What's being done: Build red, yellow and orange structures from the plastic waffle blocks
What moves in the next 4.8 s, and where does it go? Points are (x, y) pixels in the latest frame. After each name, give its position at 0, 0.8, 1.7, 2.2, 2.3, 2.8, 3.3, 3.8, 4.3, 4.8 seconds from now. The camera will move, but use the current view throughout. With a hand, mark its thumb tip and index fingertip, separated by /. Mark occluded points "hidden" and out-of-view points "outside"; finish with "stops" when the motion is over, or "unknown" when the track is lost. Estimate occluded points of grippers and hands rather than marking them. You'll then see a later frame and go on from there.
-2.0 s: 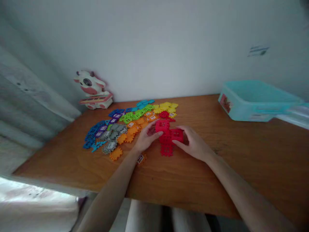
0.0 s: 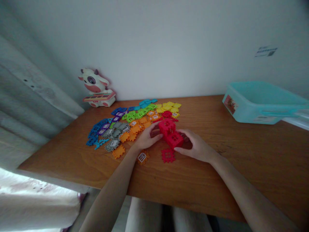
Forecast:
red waffle block structure: (170, 133) (170, 132) (141, 115) (147, 116) (150, 116) (160, 133) (169, 142) (167, 144) (162, 135) (177, 144)
red square waffle tile: (168, 155) (168, 155) (168, 155) (168, 148) (174, 143) (178, 140) (178, 140) (178, 140) (178, 140) hidden
left hand: (164, 135)/(165, 123) (168, 136)/(164, 125) (132, 116)/(135, 115) (139, 117)/(140, 117) (141, 117)/(143, 117) (158, 122)/(161, 124) (172, 135)/(171, 129) (171, 132)/(171, 133) (157, 121)/(161, 128) (169, 150)/(170, 137)
right hand: (176, 149)/(175, 132) (175, 141)/(177, 130) (178, 137)/(178, 135) (169, 152)/(166, 146) (174, 145)/(172, 140) (178, 133)/(178, 129) (174, 134)/(175, 128) (174, 133)/(174, 132) (205, 117)/(202, 119) (191, 122)/(191, 122)

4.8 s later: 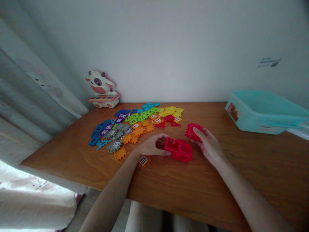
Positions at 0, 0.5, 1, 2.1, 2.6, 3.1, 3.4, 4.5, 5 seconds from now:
left hand: (171, 155)/(173, 142) (170, 138)/(172, 134) (171, 135)/(175, 132) (170, 146)/(171, 128) (166, 155)/(169, 136) (167, 157)/(169, 138) (167, 159)/(170, 139) (172, 160)/(176, 142) (172, 158)/(174, 144)
right hand: (194, 128)/(194, 128) (178, 145)/(184, 129) (180, 141)/(180, 129) (175, 151)/(177, 132) (174, 155)/(175, 137) (176, 156)/(175, 138) (177, 154)/(175, 138) (179, 150)/(174, 139) (178, 153)/(174, 137)

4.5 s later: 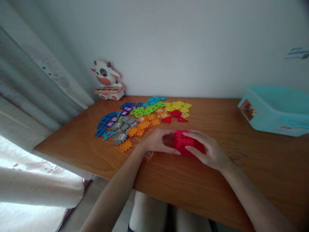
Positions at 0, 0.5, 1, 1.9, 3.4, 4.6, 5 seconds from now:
red waffle block structure: (186, 143) (186, 144) (173, 126) (172, 127) hidden (215, 120) (215, 120)
red square waffle tile: hidden hidden (186, 136) (197, 134) (201, 137) stops
red square waffle tile: hidden hidden hidden (177, 113) (177, 113) (176, 113) (179, 126)
red triangular waffle tile: hidden hidden hidden hidden (182, 119) (182, 119) (168, 127)
left hand: (180, 156)/(183, 138) (179, 154)/(181, 139) (171, 127)/(166, 118) (174, 130)/(167, 119) (173, 133)/(169, 128) (153, 151)/(155, 148) (174, 138)/(171, 131)
right hand: (187, 146)/(182, 134) (185, 149)/(182, 132) (185, 142)/(186, 128) (195, 137)/(198, 132) unknown

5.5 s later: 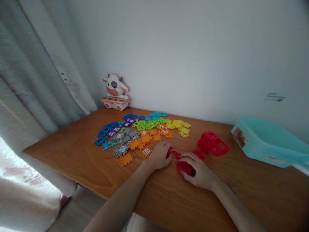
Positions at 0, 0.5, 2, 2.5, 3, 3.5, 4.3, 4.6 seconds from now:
red waffle block structure: (212, 144) (212, 144) (212, 144) (214, 143) (200, 146) (183, 156) (182, 153) (186, 157)
red square waffle tile: (186, 168) (197, 155) (199, 153) (234, 144) (216, 145) (199, 152) hidden hidden
red square waffle tile: hidden (187, 178) (186, 165) (173, 148) (177, 156) hidden hidden hidden
red triangular waffle tile: (174, 153) (185, 163) hidden (189, 165) stops
left hand: (171, 155)/(173, 149) (184, 170)/(183, 161) (182, 166)/(188, 162) (174, 151)/(176, 145) (178, 156)/(177, 150) (188, 166)/(180, 144) (187, 159)/(179, 143) (185, 163)/(185, 144)
right hand: (184, 170)/(179, 162) (195, 156)/(191, 155) (202, 157)/(196, 152) (211, 149)/(233, 142) (205, 152)/(215, 142) (193, 168)/(198, 151) (193, 156)/(191, 150) (199, 155)/(193, 149)

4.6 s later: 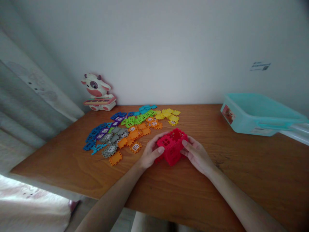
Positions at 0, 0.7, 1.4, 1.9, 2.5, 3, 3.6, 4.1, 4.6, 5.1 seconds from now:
red waffle block structure: (171, 146) (170, 144) (169, 170) (171, 175) (170, 176) (156, 139) (154, 137) (170, 146) (174, 148) (175, 151)
red square waffle tile: (188, 148) (188, 148) (188, 148) (188, 148) (188, 148) (188, 148) (189, 148) (194, 138) (199, 135) (193, 134)
red square waffle tile: hidden hidden (181, 147) (181, 155) (180, 159) hidden hidden hidden hidden hidden
left hand: (167, 152)/(168, 133) (169, 147)/(165, 133) (166, 161)/(174, 152) (168, 168)/(176, 155) (168, 172)/(177, 157) (154, 134)/(150, 127) (151, 130)/(146, 124) (171, 151)/(166, 136) (177, 155)/(171, 138) (177, 160)/(175, 139)
right hand: (182, 141)/(178, 136) (185, 139)/(180, 136) (182, 147)/(181, 138) (176, 156)/(177, 159) (175, 162)/(175, 163) (188, 138)/(187, 137) (185, 150)/(183, 143) (190, 136)/(190, 134) (198, 131)/(197, 126) (195, 133)/(194, 126)

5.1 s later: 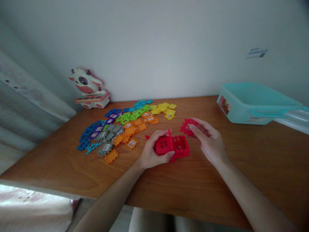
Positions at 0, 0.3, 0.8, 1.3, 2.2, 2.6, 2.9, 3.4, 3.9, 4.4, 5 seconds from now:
red waffle block structure: (172, 146) (171, 146) (169, 144) (169, 145) (168, 144) (167, 144) (168, 144) (167, 143) (167, 144) (167, 144) (164, 142)
red square waffle tile: (189, 127) (187, 130) (182, 138) (181, 140) (179, 141) (178, 142) (177, 142) (177, 143) (178, 144) (177, 144) (173, 141)
left hand: (174, 154)/(171, 134) (174, 153)/(170, 135) (168, 144)/(168, 133) (169, 144)/(169, 133) (174, 151)/(170, 129) (172, 148)/(169, 129) (171, 149)/(167, 127) (170, 149)/(166, 125) (170, 148)/(169, 128) (171, 152)/(169, 128) (168, 148)/(162, 125)
right hand: (191, 126)/(190, 119) (190, 128)/(188, 125) (181, 139)/(179, 134) (180, 142)/(178, 137) (178, 144)/(176, 138) (177, 148)/(174, 138) (177, 145)/(178, 143) (177, 146)/(178, 144) (174, 148)/(173, 144) (176, 150)/(175, 142) (175, 148)/(174, 140)

